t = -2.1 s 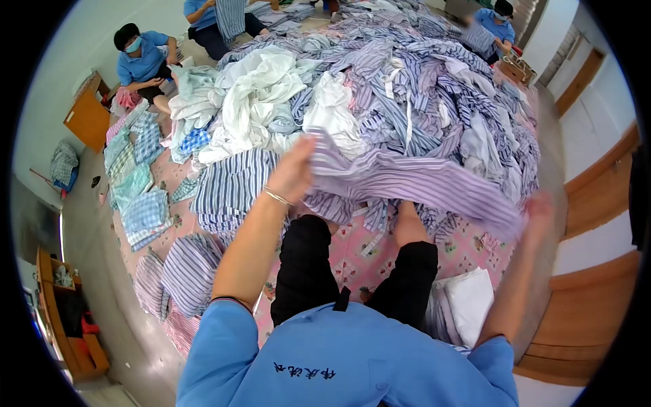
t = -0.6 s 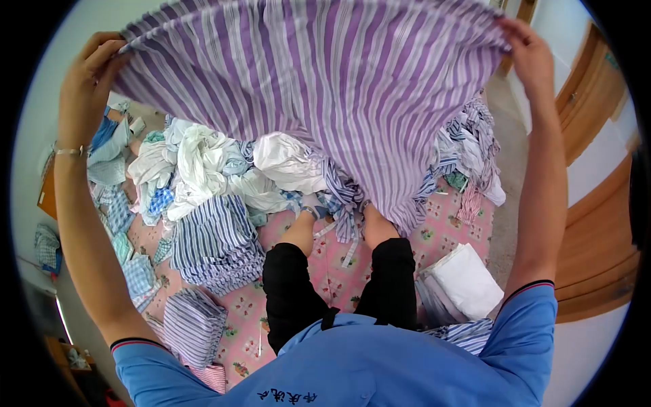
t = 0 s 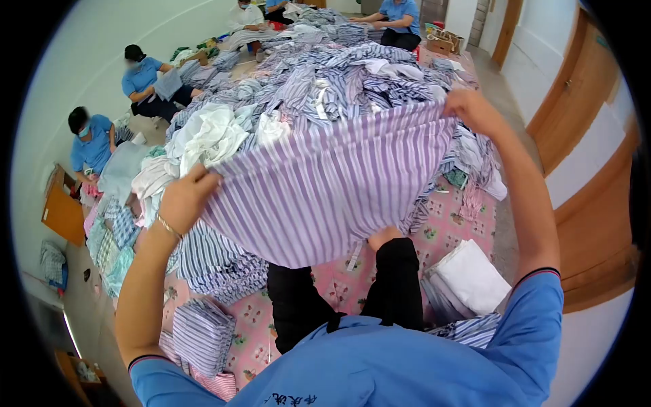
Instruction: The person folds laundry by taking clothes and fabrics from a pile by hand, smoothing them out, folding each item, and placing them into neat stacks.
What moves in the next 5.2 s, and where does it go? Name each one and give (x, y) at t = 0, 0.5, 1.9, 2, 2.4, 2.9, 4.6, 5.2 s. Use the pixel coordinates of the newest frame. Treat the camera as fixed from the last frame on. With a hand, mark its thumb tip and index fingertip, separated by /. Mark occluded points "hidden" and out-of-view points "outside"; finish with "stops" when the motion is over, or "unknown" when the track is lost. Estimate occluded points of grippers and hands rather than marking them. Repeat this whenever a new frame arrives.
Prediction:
purple and white striped trousers: (325, 188) (309, 161) (362, 228) (383, 238) (369, 212) (401, 288) (433, 215) (448, 206)
left hand: (213, 192)/(220, 183) (188, 144)/(175, 147) (312, 75)/(308, 57) (370, 106)/(369, 91) (378, 153)/(373, 141) (323, 258)/(335, 255) (341, 281)/(347, 279) (369, 263)/(366, 257)
right hand: (456, 114)/(442, 110) (453, 104)/(456, 110) (424, 79)/(418, 76) (396, 92)/(391, 85) (384, 149)/(383, 147) (475, 337)/(463, 342) unknown

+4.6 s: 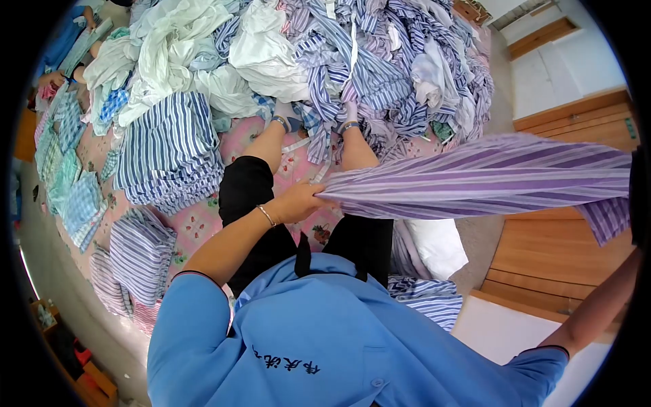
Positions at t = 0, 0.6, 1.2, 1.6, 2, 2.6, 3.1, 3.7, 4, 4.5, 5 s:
purple and white striped trousers: (488, 183) (486, 176) (392, 159) (326, 221) (317, 206) (385, 186) (381, 203) (378, 171) (337, 202) (344, 173) (337, 204)
left hand: (315, 212)/(324, 210) (348, 194)/(345, 185) (162, 154)/(166, 147) (122, 207)/(123, 199) (219, 231)/(215, 226) (355, 160)/(348, 111) (339, 167)/(338, 172) (296, 162)/(289, 176) (275, 267)/(275, 247) (289, 163)/(292, 152) (283, 269)/(285, 254)

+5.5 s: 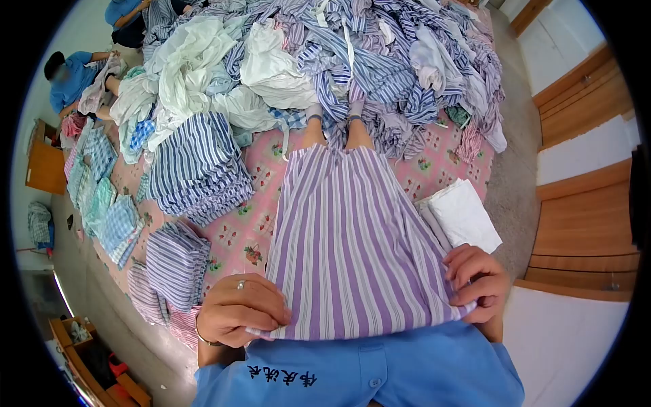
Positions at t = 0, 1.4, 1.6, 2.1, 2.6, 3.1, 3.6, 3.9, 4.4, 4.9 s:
purple and white striped trousers: (351, 249) (496, 308) (463, 314) (485, 288) stops
blue and white striped trousers: (381, 71) (381, 71) (381, 71) (381, 71) (371, 59) (387, 80) (372, 143) (292, 166) (289, 159) (298, 158)
left hand: (270, 314)/(273, 313) (374, 191)/(378, 180) (375, 200)/(380, 189) (314, 179)/(315, 169) (311, 177)/(311, 168) (330, 180)/(325, 163) (326, 180)/(332, 179) (207, 152)/(241, 146) (262, 183)/(263, 170) (253, 144)/(252, 136)
right hand: (456, 303)/(452, 287) (478, 335)/(477, 323) (444, 333)/(441, 326) (440, 202)/(434, 204) (370, 82)/(377, 74) (400, 111)/(398, 114) (352, 250)/(330, 202) (341, 218)/(341, 189) (309, 204)/(308, 193) (315, 202)/(317, 189)

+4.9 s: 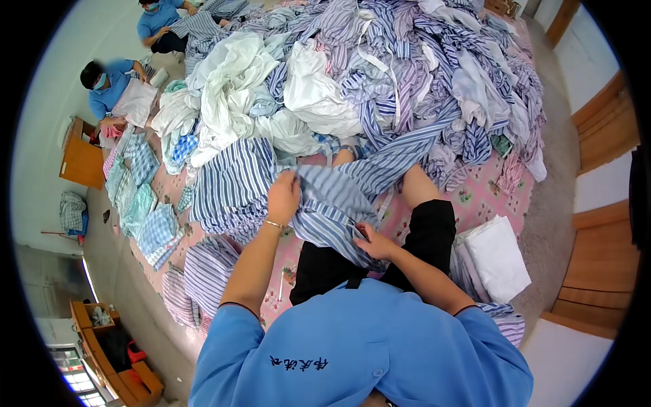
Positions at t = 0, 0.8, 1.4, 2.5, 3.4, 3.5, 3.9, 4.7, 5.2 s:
blue and white striped trousers: (341, 198) (356, 170) (380, 184) (445, 202) (382, 206) (382, 206) (382, 207) (393, 210) (386, 213)
left hand: (297, 183)/(296, 175) (233, 181)/(238, 158) (267, 186)/(286, 151) (366, 224)/(350, 201) (327, 243)/(325, 223) (372, 257)/(371, 236) (374, 261)/(381, 252) (326, 238)/(319, 222) (285, 247)/(286, 241)
right hand: (355, 240)/(358, 226) (487, 165)/(488, 152) (492, 175)/(502, 150) (549, 196)/(554, 180) (458, 232)/(458, 196) (455, 231)/(455, 193) (460, 229)/(462, 193) (484, 248)/(490, 240) (493, 227)/(493, 229)

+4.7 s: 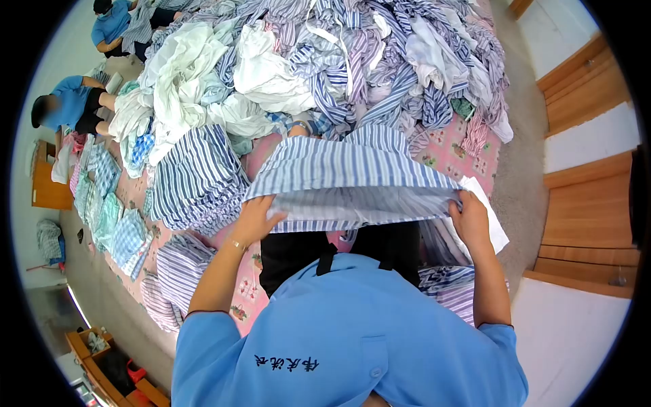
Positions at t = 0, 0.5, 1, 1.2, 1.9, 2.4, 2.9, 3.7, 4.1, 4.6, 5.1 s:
blue and white striped trousers: (351, 178) (343, 183) (325, 137) (287, 46) hidden (273, 110) (343, 162) outside outside (449, 34) (448, 12)
left hand: (284, 215)/(275, 200) (244, 231)/(244, 225) (160, 122)/(159, 119) (70, 70)/(72, 71) unknown
right hand: (453, 208)/(458, 199) (461, 186)/(461, 189) (496, 106)/(504, 106) (539, 49)/(547, 51) unknown

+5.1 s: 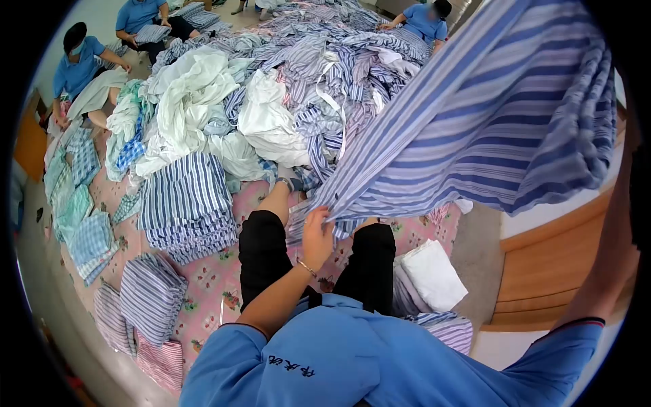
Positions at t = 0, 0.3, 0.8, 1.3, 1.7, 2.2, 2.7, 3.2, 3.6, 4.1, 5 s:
blue and white striped trousers: (468, 132) (467, 251) (450, 289) (466, 265) (438, 173) (349, 220) (320, 252) (339, 247) (381, 236) (408, 171) (345, 257)
left hand: (335, 224)/(327, 210) (339, 293)/(344, 290) (333, 289)/(345, 287) (348, 264)/(345, 264) (245, 147)/(243, 143) (143, 191)/(149, 185) (244, 252)/(238, 246) (262, 222)/(252, 205) (337, 229)/(330, 224) (349, 110)/(352, 112) (272, 309)/(281, 298)

